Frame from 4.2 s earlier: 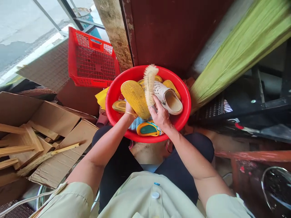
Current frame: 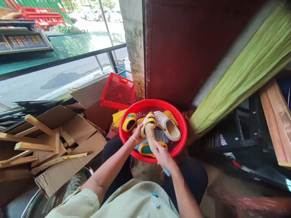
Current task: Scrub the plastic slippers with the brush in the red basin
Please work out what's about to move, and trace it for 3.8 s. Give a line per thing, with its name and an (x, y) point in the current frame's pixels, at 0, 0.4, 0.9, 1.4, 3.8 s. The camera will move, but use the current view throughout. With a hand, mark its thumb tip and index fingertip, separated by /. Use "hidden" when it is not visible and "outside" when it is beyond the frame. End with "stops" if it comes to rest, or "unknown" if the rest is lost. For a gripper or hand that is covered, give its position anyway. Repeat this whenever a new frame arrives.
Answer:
scrub brush with blue handle: (151, 138) (152, 138) (149, 132) (176, 125) (163, 128)
yellow slipper: (170, 116) (170, 116) (170, 116) (170, 116) (148, 124)
yellow and navy cartoon slipper: (148, 124) (148, 129) (141, 131) (142, 120) (145, 114)
left hand: (144, 124)/(149, 128) (144, 132)/(149, 134) (148, 135)/(150, 133) (138, 119)/(140, 121) (149, 124)/(151, 123)
right hand: (155, 149)/(153, 140) (150, 140)/(148, 138) (153, 143)/(151, 134) (175, 129)/(176, 124) (162, 139)/(163, 131)

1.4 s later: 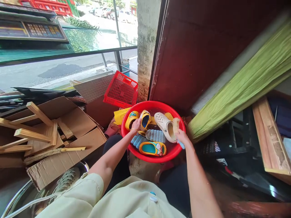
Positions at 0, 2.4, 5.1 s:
scrub brush with blue handle: (176, 128) (164, 130) (149, 140)
yellow slipper: (169, 117) (151, 125) (144, 131)
yellow and navy cartoon slipper: (145, 121) (148, 114) (148, 114)
left hand: (141, 119)/(142, 121) (151, 125)/(153, 124) (142, 126)/(150, 128)
right hand: (175, 132)/(176, 128) (163, 140)/(164, 133) (148, 149)/(146, 144)

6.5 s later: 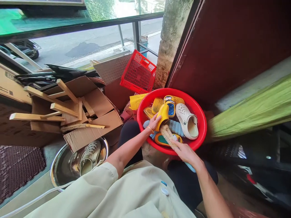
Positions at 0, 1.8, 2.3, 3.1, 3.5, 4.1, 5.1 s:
scrub brush with blue handle: (169, 137) (191, 114) (191, 110) (178, 132) hidden hidden hidden
yellow slipper with green dinosaur: (157, 105) (157, 105) (157, 105) (157, 105) (157, 105) hidden (172, 112)
yellow slipper: (162, 116) (176, 113) (174, 107) (163, 110) stops
left hand: (162, 116)/(161, 113) (181, 120)/(176, 105) (177, 111)/(174, 100) (151, 109)/(150, 108) (155, 111)/(153, 111) unknown
right hand: (173, 146)/(170, 140) (183, 117)/(181, 116) (181, 118)/(180, 118) (173, 138)/(173, 140) unknown

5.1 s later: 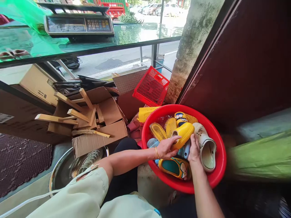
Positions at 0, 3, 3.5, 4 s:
scrub brush with blue handle: hidden (173, 144) (172, 145) (192, 142)
yellow slipper with green dinosaur: (183, 134) (168, 127) (169, 131) (166, 130)
left hand: (177, 151)/(179, 136) (160, 114)/(169, 119) (166, 122)/(169, 125) (162, 116)/(170, 122)
right hand: (191, 135)/(190, 131) (179, 160)/(177, 149) (172, 152)/(170, 142) (191, 154)/(195, 146)

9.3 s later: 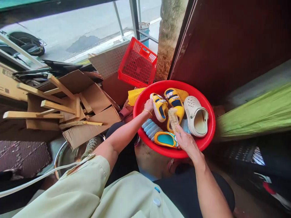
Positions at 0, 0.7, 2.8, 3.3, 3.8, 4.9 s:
scrub brush with blue handle: (174, 122) (165, 129) (169, 127) (174, 123) (182, 125) (175, 117)
light blue slipper: (151, 129) (150, 122) (165, 105) (166, 105) (168, 106) hidden
left hand: (153, 98)/(155, 100) (149, 135)/(159, 129) (160, 95)/(167, 102) unknown
right hand: (177, 134)/(175, 125) (171, 138)/(169, 131) (174, 143)/(170, 131) (173, 124)/(170, 119) (182, 136)/(180, 127) (179, 133)/(177, 122)

